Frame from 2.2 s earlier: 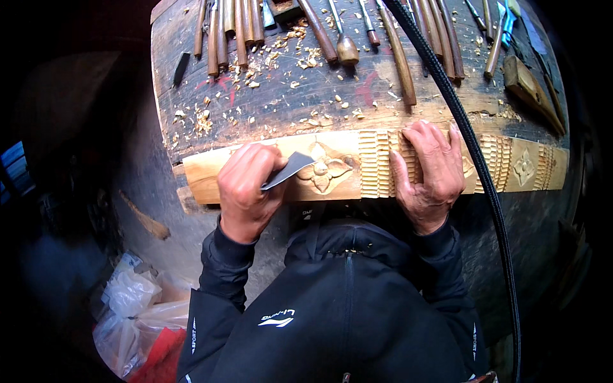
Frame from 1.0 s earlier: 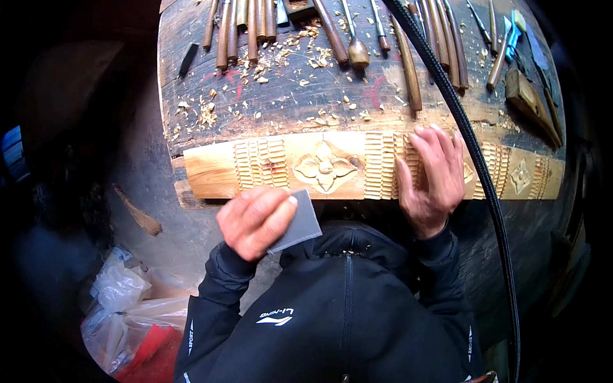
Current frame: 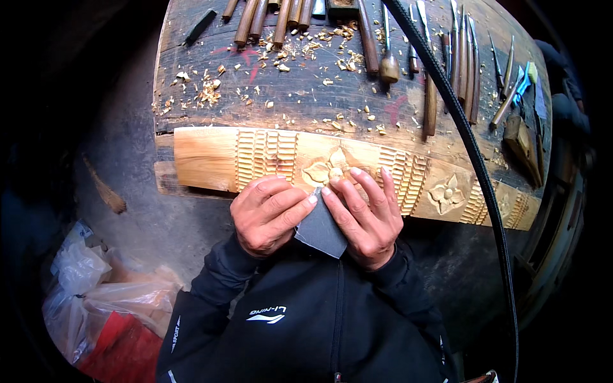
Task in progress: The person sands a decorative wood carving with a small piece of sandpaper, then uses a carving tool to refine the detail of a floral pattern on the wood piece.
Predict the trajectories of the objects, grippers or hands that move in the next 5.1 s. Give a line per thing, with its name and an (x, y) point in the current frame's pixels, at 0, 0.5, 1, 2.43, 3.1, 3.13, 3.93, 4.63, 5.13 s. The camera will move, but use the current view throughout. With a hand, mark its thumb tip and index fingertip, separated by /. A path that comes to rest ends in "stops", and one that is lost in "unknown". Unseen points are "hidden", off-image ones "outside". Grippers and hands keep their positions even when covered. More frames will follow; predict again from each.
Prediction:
small gray sandpaper piece: (321, 230) (317, 224) (318, 227) (312, 220) (315, 223) (313, 224) (300, 211) (319, 228) (319, 224)
left hand: (299, 217)/(314, 197) (276, 188)/(252, 138) (293, 220)/(309, 203) (257, 155)/(247, 136) (250, 151)/(247, 136) stops
right hand: (336, 209)/(330, 189) (331, 207)/(327, 188) (328, 208)/(324, 189) (324, 211)/(318, 188) (326, 210)/(322, 191) (325, 209)/(321, 190) (323, 204)/(318, 185) (332, 218)/(330, 198) (327, 218)/(327, 196)

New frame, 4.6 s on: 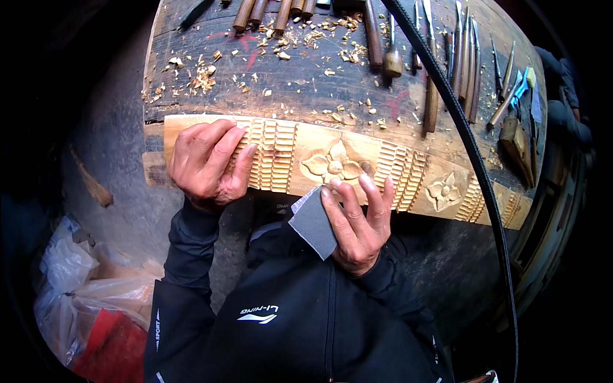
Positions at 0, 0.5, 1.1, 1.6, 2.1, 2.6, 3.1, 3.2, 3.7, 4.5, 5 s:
small gray sandpaper piece: (313, 223) (313, 219) (318, 217) (314, 220) (311, 212) (308, 208) (307, 210) (313, 214) (326, 255) (341, 234) (344, 223)
left hand: (245, 143)/(239, 128) (245, 144)/(239, 127) (244, 143)/(240, 125) (245, 142)/(240, 126) (245, 141)/(238, 126) (244, 140)/(238, 124) (245, 141)/(239, 126) (246, 141)/(239, 126) (246, 155)/(243, 142) (309, 232)/(335, 217) (313, 216)/(336, 201)
right hand: (327, 213)/(325, 192) (321, 213)/(322, 191) (320, 205)/(326, 188) (319, 210)/(325, 190) (318, 209)/(325, 188) (314, 208)/(323, 185) (315, 209)/(322, 187) (315, 210)/(322, 189) (336, 240)/(330, 223) (381, 206)/(388, 190) (426, 172)/(431, 156)

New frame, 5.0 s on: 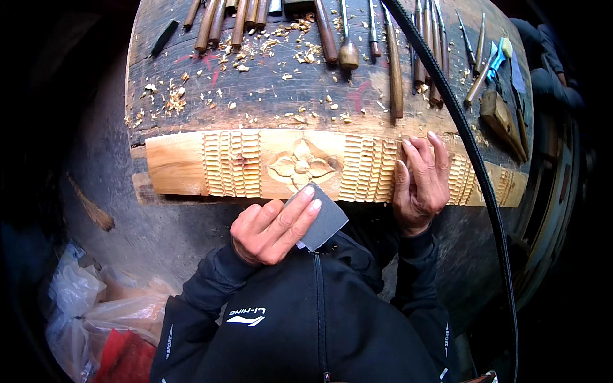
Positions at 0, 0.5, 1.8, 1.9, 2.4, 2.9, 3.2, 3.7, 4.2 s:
small gray sandpaper piece: (324, 220) (326, 219) (338, 210) (328, 216) (341, 208) (320, 221) (289, 205) (293, 202) (280, 207)
left hand: (294, 217)/(312, 200) (291, 221)/(315, 195) (295, 215)/(327, 190) (292, 217)/(323, 192) (292, 215)/(330, 188) (281, 219)/(306, 198) (262, 202)/(284, 181) (258, 199)/(284, 182) (257, 199)/(284, 180)

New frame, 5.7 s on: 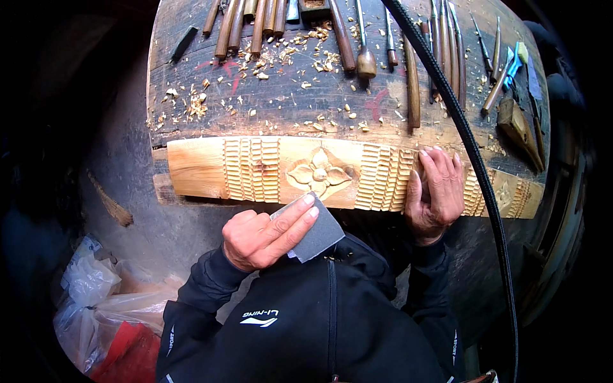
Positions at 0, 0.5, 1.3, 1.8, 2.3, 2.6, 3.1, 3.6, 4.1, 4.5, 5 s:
small gray sandpaper piece: (319, 232) (302, 213) (308, 207) (293, 209) (298, 212) (301, 213) (328, 227) (338, 216) (381, 214) (381, 181) (374, 171)
left hand: (287, 225)/(309, 208) (280, 206)/(302, 185) (279, 201)/(306, 185) (271, 203)/(297, 185) (274, 205)/(302, 186) (278, 204)/(299, 184) (299, 225)/(318, 203) (304, 224)/(321, 195) (349, 224)/(365, 197) (284, 178)/(282, 166) (274, 153)/(273, 138)
right hand: (419, 170)/(423, 152) (416, 170)/(422, 151) (418, 170)/(423, 152) (418, 171)/(423, 152) (417, 172)/(422, 152) (416, 172)/(422, 153) (417, 171)/(422, 152) (419, 171)/(424, 151) (339, 243)/(378, 193) (371, 181)/(376, 165) (361, 177)/(373, 164)

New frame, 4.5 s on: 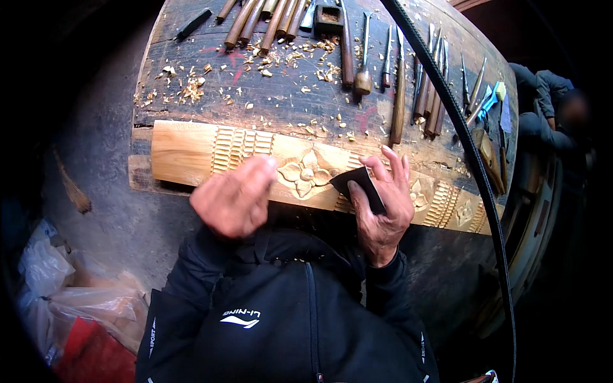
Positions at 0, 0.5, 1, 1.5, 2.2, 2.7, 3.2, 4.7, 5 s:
small gray sandpaper piece: (359, 187) (354, 178) (341, 169) (344, 172) (366, 189) (340, 170) (333, 166) (368, 221) (361, 223)
left hand: (269, 174)/(272, 161) (260, 149)/(266, 133) (266, 147)/(265, 135) (262, 150)/(266, 133) (262, 148)/(265, 134) (267, 147)/(267, 136) (265, 148)/(266, 135) (328, 169)/(337, 156) (329, 170)/(336, 158)
right hand: (348, 186)/(357, 172) (340, 182)/(352, 171) (327, 178)/(345, 168) (330, 180)/(346, 169) (347, 186)/(362, 172) (322, 167)/(335, 158) (315, 169)/(332, 163) (396, 233)/(404, 216) (386, 228)/(397, 210)

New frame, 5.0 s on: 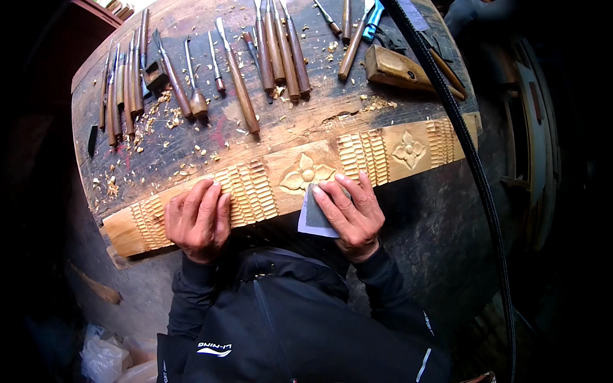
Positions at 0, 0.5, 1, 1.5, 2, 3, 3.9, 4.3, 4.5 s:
small gray sandpaper piece: (316, 212) (299, 207) (303, 211) (303, 212) (287, 211) (341, 19) (287, 14) stops
long carved wooden plank: (306, 172) (306, 172) (306, 172) (306, 172) (306, 172) (306, 172) (302, 164) (305, 185) (325, 196)
left hand: (223, 192)/(216, 182) (223, 193)/(216, 183) (224, 193)/(217, 183) (221, 193)/(216, 184) (217, 193)/(213, 183) (231, 190)/(225, 181) (111, 204)/(108, 204) (86, 237)/(92, 223) (81, 269)/(85, 242)
right hand: (319, 213)/(316, 191) (302, 205)/(294, 185) (301, 207)/(301, 185) (301, 203)/(303, 182) (294, 207)/(292, 183) (310, 28)/(327, 23) (459, 111)/(463, 120) (483, 120)/(475, 123) (504, 141)/(492, 129)

